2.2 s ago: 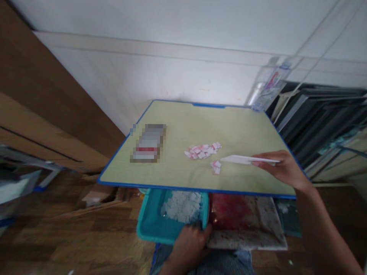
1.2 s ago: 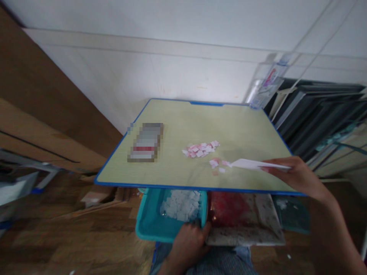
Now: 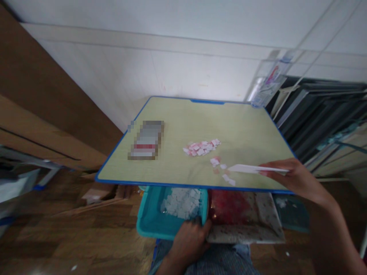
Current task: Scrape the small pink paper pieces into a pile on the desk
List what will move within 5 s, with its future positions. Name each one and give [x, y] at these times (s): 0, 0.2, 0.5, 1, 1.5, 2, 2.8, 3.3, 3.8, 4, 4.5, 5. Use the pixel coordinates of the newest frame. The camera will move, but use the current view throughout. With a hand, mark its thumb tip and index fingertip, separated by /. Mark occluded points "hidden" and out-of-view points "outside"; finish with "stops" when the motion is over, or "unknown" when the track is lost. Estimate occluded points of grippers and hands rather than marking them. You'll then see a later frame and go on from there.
white card scraper: [257, 170] [264, 174] [255, 182] [239, 183] [246, 186] [242, 175] [254, 171] [254, 164] [239, 162] [240, 165] [255, 179] [252, 163]
small clump of white paper pieces: [229, 180] [229, 180] [229, 180] [213, 180] [212, 180] [189, 183] stops
right hand: [264, 175]/[257, 173] [272, 181]/[263, 177] [255, 187]/[246, 183] [248, 186]/[236, 184] [255, 191]/[243, 186] [253, 181]/[243, 178] [260, 176]/[249, 172] [264, 170]/[260, 169] [248, 166]/[242, 164] [248, 170]/[241, 169] [266, 185]/[261, 186] [259, 170]/[251, 167]

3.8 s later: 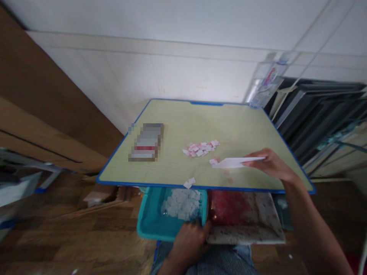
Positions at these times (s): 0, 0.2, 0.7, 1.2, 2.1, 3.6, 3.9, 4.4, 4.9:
white card scraper: [238, 162] [239, 165] [254, 179] [250, 163] [235, 172] [239, 166] [245, 171] [265, 185] [237, 153]
small clump of pink and white paper pieces: [214, 163] [214, 163] [214, 163] [214, 163] [214, 163] [217, 169] stops
right hand: [246, 166]/[241, 164] [246, 170]/[240, 169] [265, 185]/[260, 186] [257, 169]/[250, 167] [243, 174]/[233, 171] [247, 170]/[245, 171] [252, 176]/[245, 175] [274, 187]/[262, 185] [244, 159]/[236, 155]

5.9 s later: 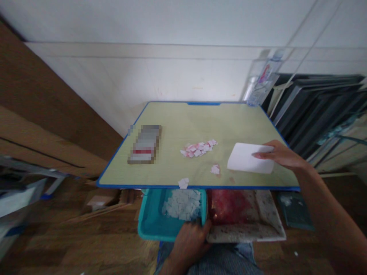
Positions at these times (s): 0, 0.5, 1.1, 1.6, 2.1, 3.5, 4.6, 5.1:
white card scraper: [251, 158] [253, 175] [247, 162] [244, 165] [245, 166] [237, 143] hidden [250, 175]
right hand: [257, 157]/[257, 157] [264, 176]/[262, 177] [253, 167]/[247, 165] [248, 167]/[241, 166] [248, 170]/[241, 167] [243, 149]/[240, 150] unknown

